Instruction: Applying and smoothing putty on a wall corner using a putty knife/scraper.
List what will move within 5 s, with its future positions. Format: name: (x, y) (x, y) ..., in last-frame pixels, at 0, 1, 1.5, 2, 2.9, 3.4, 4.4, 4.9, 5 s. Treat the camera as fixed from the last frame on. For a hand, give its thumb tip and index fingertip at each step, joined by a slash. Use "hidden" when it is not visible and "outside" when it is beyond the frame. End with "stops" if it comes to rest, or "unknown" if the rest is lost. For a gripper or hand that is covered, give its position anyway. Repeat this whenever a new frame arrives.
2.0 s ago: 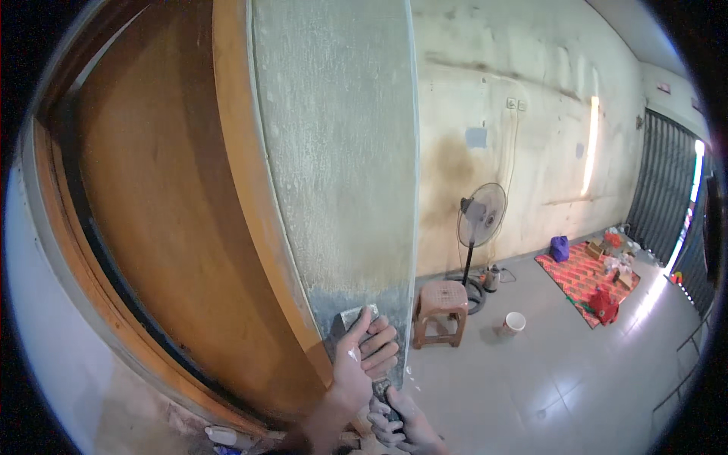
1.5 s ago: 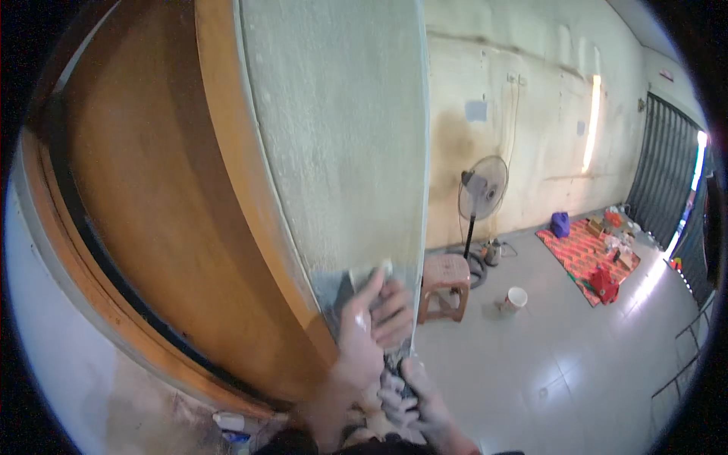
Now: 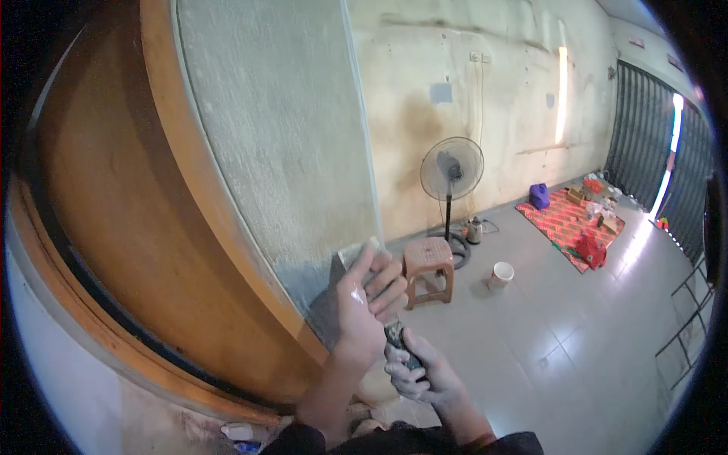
black-handled metal putty knife: (383, 311) (385, 382) (389, 382) (360, 395) (359, 400) (353, 403) (360, 397) (384, 335) (384, 334)
left hand: (366, 242)/(378, 268) (386, 359)/(397, 368) (390, 381)/(383, 360) (369, 387)/(364, 382) (368, 392)/(363, 389) (363, 395)/(357, 391) (337, 371)/(360, 374) (353, 284)/(384, 301) (351, 283)/(382, 300)
right hand: (412, 326)/(405, 357) (399, 393)/(404, 409) (404, 391)/(407, 393) (392, 262)/(404, 238) (398, 265)/(404, 258) (421, 376)/(417, 369) (385, 370)/(389, 357) (402, 366)/(397, 386) (401, 367)/(398, 388)

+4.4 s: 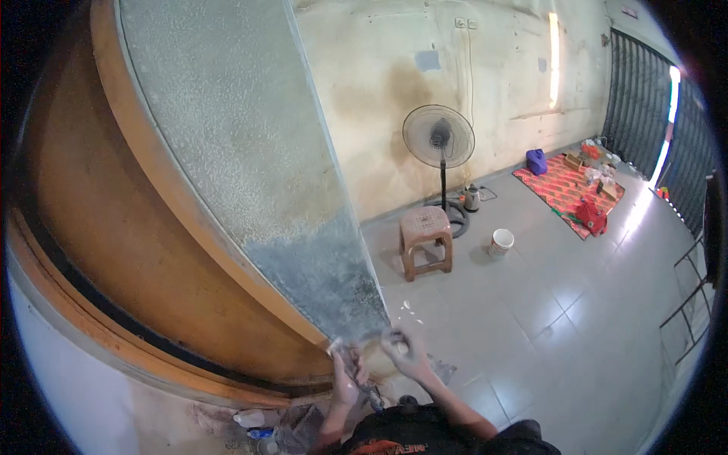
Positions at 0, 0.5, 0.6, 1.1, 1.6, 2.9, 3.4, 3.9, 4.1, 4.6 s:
black-handled metal putty knife: (358, 373) (373, 307) (373, 307) (372, 302) (376, 299) (375, 307) (380, 307) (378, 306) (372, 303) (372, 312)
left hand: (333, 347)/(357, 350) (335, 256)/(369, 273) (333, 255)/(367, 271) (330, 244)/(364, 261) (330, 239)/(364, 255) (332, 253)/(372, 266) (335, 247)/(373, 262) (329, 244)/(367, 259) (324, 238)/(362, 253) unknown
right hand: (382, 343)/(386, 330) (395, 339)/(392, 360) (394, 341)/(392, 363) (395, 337)/(396, 368) (400, 329)/(400, 360) (398, 337)/(397, 366) (404, 336)/(401, 364) (400, 335)/(399, 365) (393, 332)/(395, 366) (393, 341)/(392, 369)

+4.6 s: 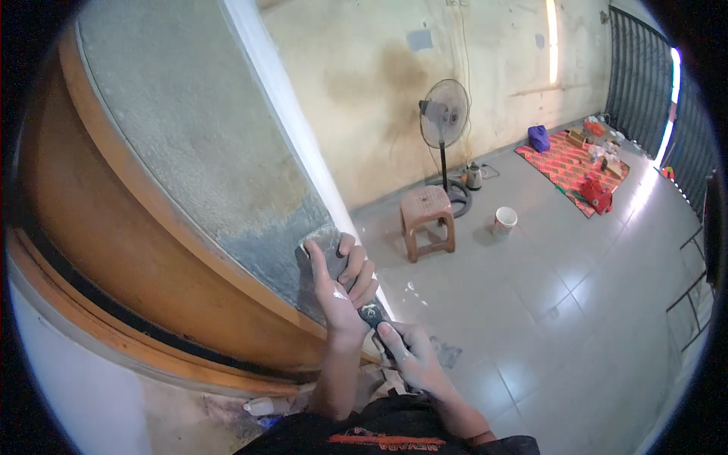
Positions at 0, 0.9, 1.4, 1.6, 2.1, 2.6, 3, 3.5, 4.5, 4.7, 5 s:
black-handled metal putty knife: (359, 295) (357, 297) (350, 291) (346, 282) (362, 297) (359, 294) (338, 298) (337, 302) (375, 426) (379, 368) (375, 317)
right hand: (381, 324)/(381, 353) (380, 327)/(383, 361) (375, 323)/(379, 359) (373, 315)/(377, 353) (387, 328)/(386, 359) (382, 328)/(383, 358) (362, 333)/(368, 369) (358, 334)/(360, 350) (387, 429)/(407, 437) (387, 368)/(398, 389) (383, 298)/(379, 329)

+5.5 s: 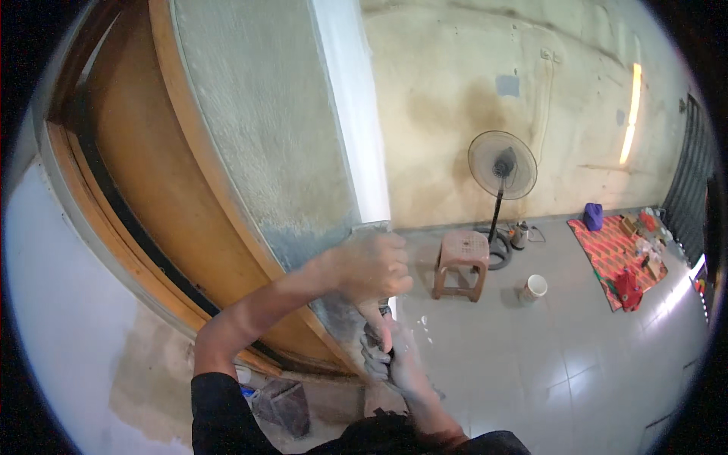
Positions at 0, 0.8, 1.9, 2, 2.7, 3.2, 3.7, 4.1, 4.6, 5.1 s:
black-handled metal putty knife: (381, 298) (399, 295) (397, 298) (395, 298) (398, 293) (394, 284) (394, 302) (384, 300) (341, 316) (345, 345)
left hand: (387, 344)/(389, 278) (407, 331)/(396, 266) (414, 339)/(399, 276) (411, 339)/(398, 277) (417, 329)/(398, 268) (418, 330)/(400, 262) (415, 332)/(397, 278) (409, 331)/(386, 267) (350, 316)/(345, 301) (391, 340)/(354, 326)
right hand: (390, 311)/(377, 341) (409, 299)/(397, 330) (416, 310)/(400, 335) (411, 308)/(397, 336) (409, 305)/(398, 332) (400, 301)/(392, 326) (394, 324)/(391, 340) (392, 314)/(384, 343) (339, 354)/(324, 338) (362, 366)/(350, 358)

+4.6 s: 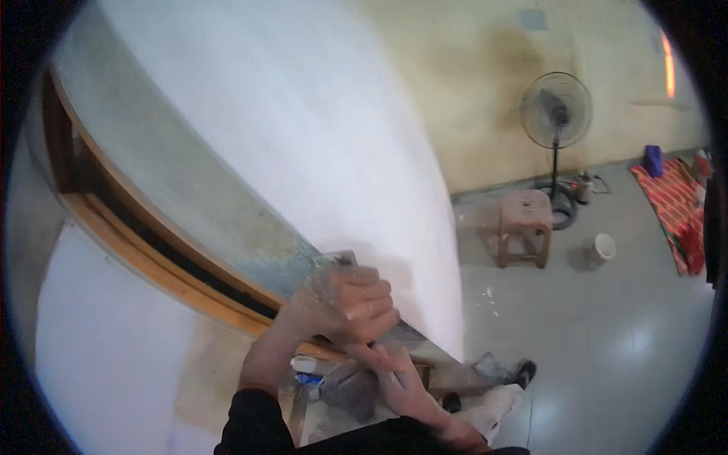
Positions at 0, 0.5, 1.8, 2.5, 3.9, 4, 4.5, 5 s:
black-handled metal putty knife: (366, 324) (376, 350) (417, 302) (424, 284) (413, 310) (412, 305) (412, 309) (401, 293)
left hand: (373, 325)/(363, 314) (417, 348)/(378, 335) (456, 321)/(421, 275) (473, 298)/(447, 240) (444, 299)/(420, 258) (444, 299)/(422, 257) (444, 304)/(423, 265) (436, 286)/(416, 245)
right hand: (369, 360)/(356, 343) (399, 367)/(388, 358) (425, 311)/(422, 339) (436, 290)/(427, 326) (427, 303)/(421, 343) (427, 303)/(421, 344) (428, 303)/(421, 343) (413, 293)/(411, 336)

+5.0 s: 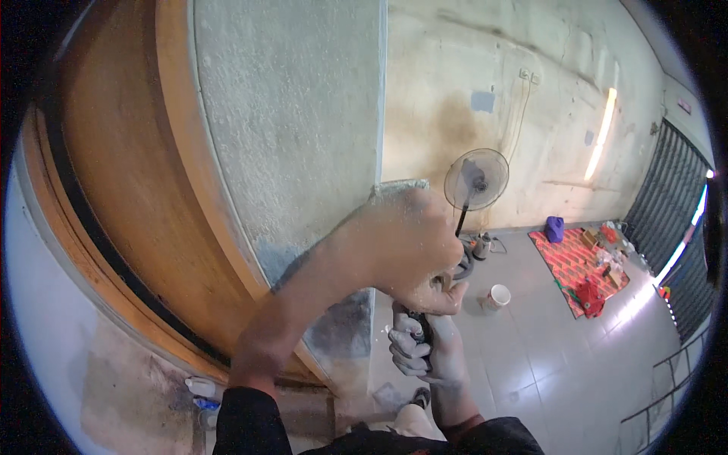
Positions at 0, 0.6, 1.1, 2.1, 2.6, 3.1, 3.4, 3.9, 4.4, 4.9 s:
black-handled metal putty knife: (413, 293) (411, 284) (421, 260) (418, 261) (397, 321) (394, 322) (402, 303) (399, 316) (408, 297) (413, 310)
left hand: (450, 285)/(426, 255) (449, 272)/(425, 243) (464, 256)/(427, 217) (462, 251)/(427, 229) (425, 319)/(406, 304) (426, 317)/(401, 301) (439, 300)/(415, 283) (435, 304)/(414, 289) (444, 285)/(420, 267) (449, 291)/(423, 270)
right hand: (428, 292)/(416, 332) (429, 281)/(417, 321) (439, 251)/(424, 296) (436, 264)/(424, 306) (408, 324)/(400, 354) (403, 321)/(396, 352) (409, 308)/(402, 343) (412, 313)/(398, 348) (421, 293)/(411, 332) (430, 301)/(417, 339)

